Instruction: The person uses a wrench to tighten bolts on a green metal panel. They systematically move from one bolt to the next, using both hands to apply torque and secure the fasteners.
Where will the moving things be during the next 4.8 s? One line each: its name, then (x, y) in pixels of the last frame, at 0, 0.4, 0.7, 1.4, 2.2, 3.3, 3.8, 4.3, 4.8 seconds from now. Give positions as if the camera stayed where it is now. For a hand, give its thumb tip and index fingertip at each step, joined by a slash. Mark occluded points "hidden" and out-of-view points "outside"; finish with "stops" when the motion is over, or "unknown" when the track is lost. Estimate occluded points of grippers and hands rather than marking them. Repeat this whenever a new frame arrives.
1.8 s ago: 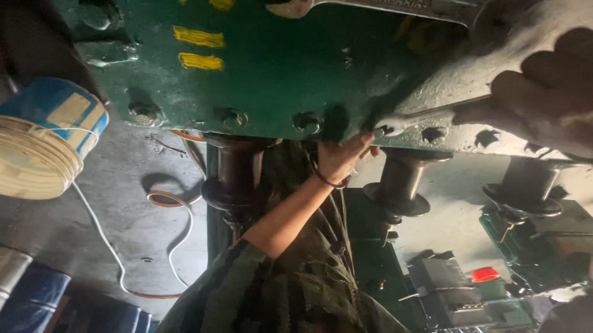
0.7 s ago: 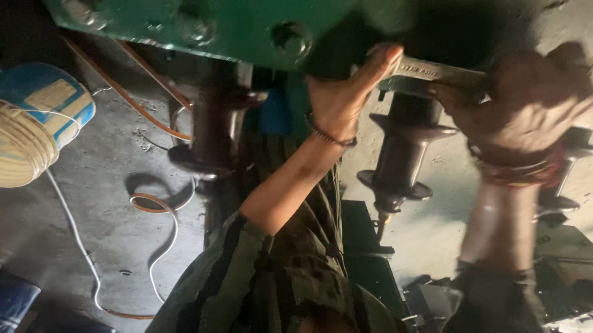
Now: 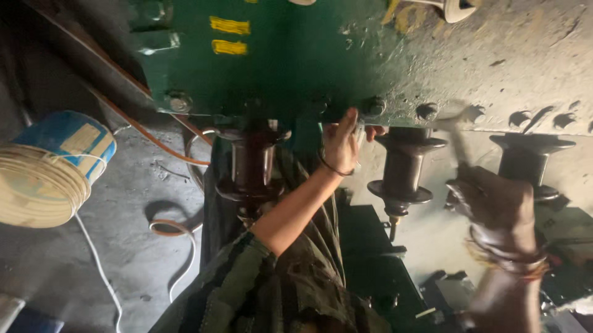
silver open-end wrench: (461, 155) (422, 137) (400, 158) (374, 181) (401, 134) (370, 154) (343, 139) (467, 117) (405, 46)
smaller steel open-end wrench: (359, 137) (358, 143) (351, 165) (356, 173) hidden hidden hidden (287, 144) (308, 136)
left hand: (354, 116)/(369, 126) (358, 119)/(361, 126) (347, 149)/(348, 149) (333, 179)/(338, 181) (332, 117)/(330, 115) (345, 122)/(341, 124) (328, 108)/(315, 97) (302, 105)/(307, 94) (315, 107)/(320, 95)
right hand: (449, 178)/(449, 180) (435, 160)/(425, 153) (401, 173)/(407, 191) (372, 197)/(346, 214) (412, 144)/(415, 158) (377, 164)/(379, 186) (351, 162)/(350, 181) (477, 120)/(475, 114) (414, 42)/(430, 31)

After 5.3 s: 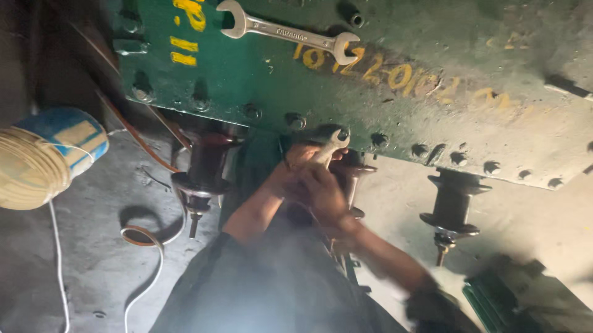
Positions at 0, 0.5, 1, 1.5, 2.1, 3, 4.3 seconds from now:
silver open-end wrench: (322, 157) (391, 154) (385, 123) (345, 162) (392, 142) (394, 157) (349, 178)
smaller steel open-end wrench: (310, 170) (316, 159) (336, 161) (339, 162) (341, 162) hidden hidden
left hand: (323, 148)/(335, 136) (332, 136)/(342, 126) (355, 149)/(354, 152) (340, 141)/(360, 150) (349, 146)/(351, 134) (358, 163)/(357, 164) (352, 174)/(361, 174)
right hand: (305, 176)/(301, 174) (400, 153)/(398, 150) (399, 117)/(405, 107) (313, 186)/(306, 177) (393, 138)/(403, 136) (404, 156)/(408, 155) (326, 184)/(314, 191)

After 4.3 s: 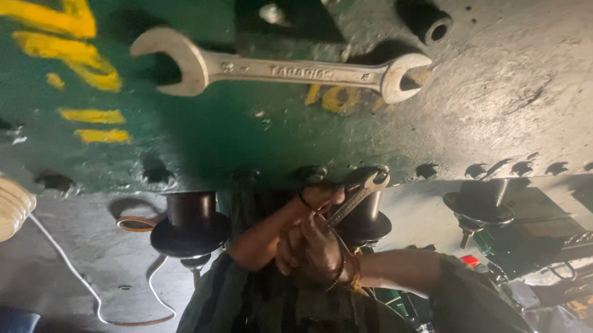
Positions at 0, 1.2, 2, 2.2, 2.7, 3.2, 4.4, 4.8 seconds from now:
silver open-end wrench: (345, 208) (415, 201) (376, 217) (367, 208) (379, 215) (372, 211) (358, 204) (396, 200)
smaller steel open-end wrench: hidden hidden hidden hidden (321, 199) (326, 208) (331, 189) (323, 203)
left hand: (348, 194)/(360, 189) (367, 188)/(379, 188) (360, 182)/(373, 181) (352, 178)/(366, 175) (323, 184)/(329, 185) (329, 202)/(328, 201) (344, 182)/(347, 177) (338, 179)/(336, 178)
right hand: (316, 216)/(302, 230) (420, 215)/(444, 227) (372, 233)/(373, 248) (361, 221)/(363, 233) (384, 230)/(375, 233) (375, 224)/(368, 234) (349, 232)/(328, 229) (406, 209)/(400, 217)

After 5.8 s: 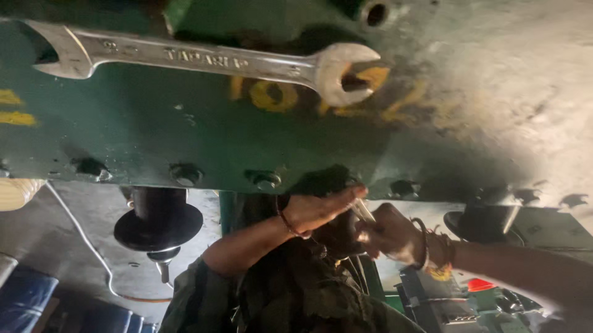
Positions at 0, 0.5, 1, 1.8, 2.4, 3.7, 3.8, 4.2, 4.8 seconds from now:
silver open-end wrench: (366, 216) (395, 203) (436, 185) (377, 248) (418, 208) (384, 204) (406, 200) (403, 171) (441, 184)
smaller steel open-end wrench: (306, 205) (300, 194) (326, 203) (323, 192) (317, 185) (313, 195) (319, 198) (323, 198) (347, 187)
left hand: (330, 191)/(353, 183) (302, 194)/(312, 181) (348, 183)/(360, 184) (345, 172)/(354, 164) (322, 158)/(336, 158) (317, 167)/(335, 158) (323, 170)/(338, 163) (351, 153)/(349, 156) (346, 145)/(352, 153)
right hand: (353, 232)/(360, 243) (461, 271)/(448, 258) (451, 185)/(476, 173) (367, 262)/(362, 246) (422, 213)/(438, 205) (376, 210)/(379, 198) (389, 207)/(407, 198) (388, 192)/(411, 172) (451, 192)/(466, 196)

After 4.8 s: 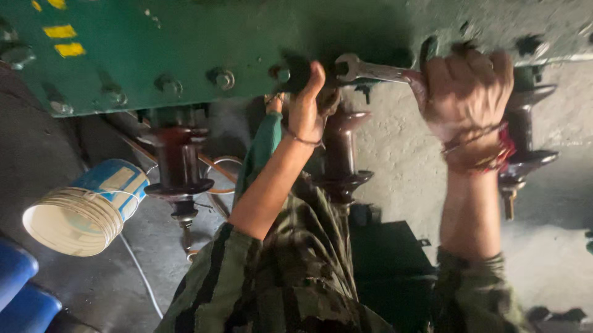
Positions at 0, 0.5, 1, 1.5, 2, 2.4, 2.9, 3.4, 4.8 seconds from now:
silver open-end wrench: (403, 75) (414, 114) (407, 86) (415, 61) (397, 135) (412, 99) (410, 82) (401, 100) (408, 41)
smaller steel open-end wrench: (328, 111) (330, 133) (320, 155) hidden hidden hidden hidden hidden hidden
left hand: (314, 66)/(323, 76) (339, 94)/(343, 98) (336, 108)/(340, 115) (319, 58)/(333, 89) (346, 93)/(356, 88) (342, 109)/(354, 117) (320, 83)/(331, 101) (337, 48)/(349, 40) (300, 41)/(319, 63)
right hand: (411, 75)/(438, 86) (415, 115)/(444, 131) (411, 99)/(458, 80) (424, 79)/(468, 77) (414, 139)/(426, 146) (437, 96)/(481, 88) (420, 85)/(457, 94) (403, 115)/(419, 136) (411, 77)/(454, 72)

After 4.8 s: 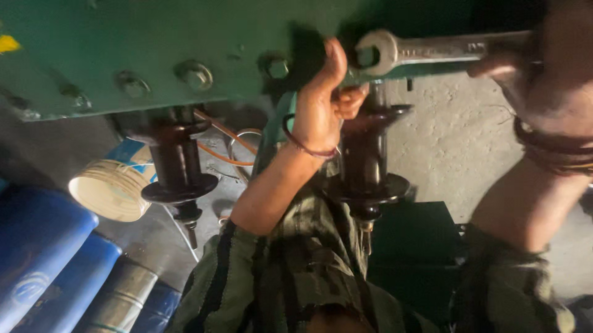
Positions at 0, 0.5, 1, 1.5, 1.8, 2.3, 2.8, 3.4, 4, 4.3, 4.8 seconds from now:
silver open-end wrench: (463, 48) (454, 101) (483, 73) (486, 62) (468, 30) (496, 43) outside (501, 213) (378, 30) (383, 25) (360, 137)
smaller steel open-end wrench: hidden hidden hidden hidden hidden hidden (294, 171) (319, 123) (346, 125) (349, 126) (351, 126)
left hand: (330, 53)/(350, 74) (369, 38)/(384, 25) (363, 109)/(376, 115) (358, 80)/(370, 90) (341, 37)/(358, 35) (362, 36)/(381, 25) (324, 121)/(333, 114) (314, 88)/(314, 71) (353, 84)/(349, 65) (351, 82)/(348, 57) (346, 90)/(351, 63)
right hand: (462, 96)/(518, 89) (450, 133)/(470, 148) (510, 93)/(582, 64) (493, 83)/(577, 64) (500, 50)/(569, 45) (487, 65)/(559, 60) outside (494, 214)/(560, 232) (397, 28)/outside (387, 29)/outside (360, 152)/(356, 147)

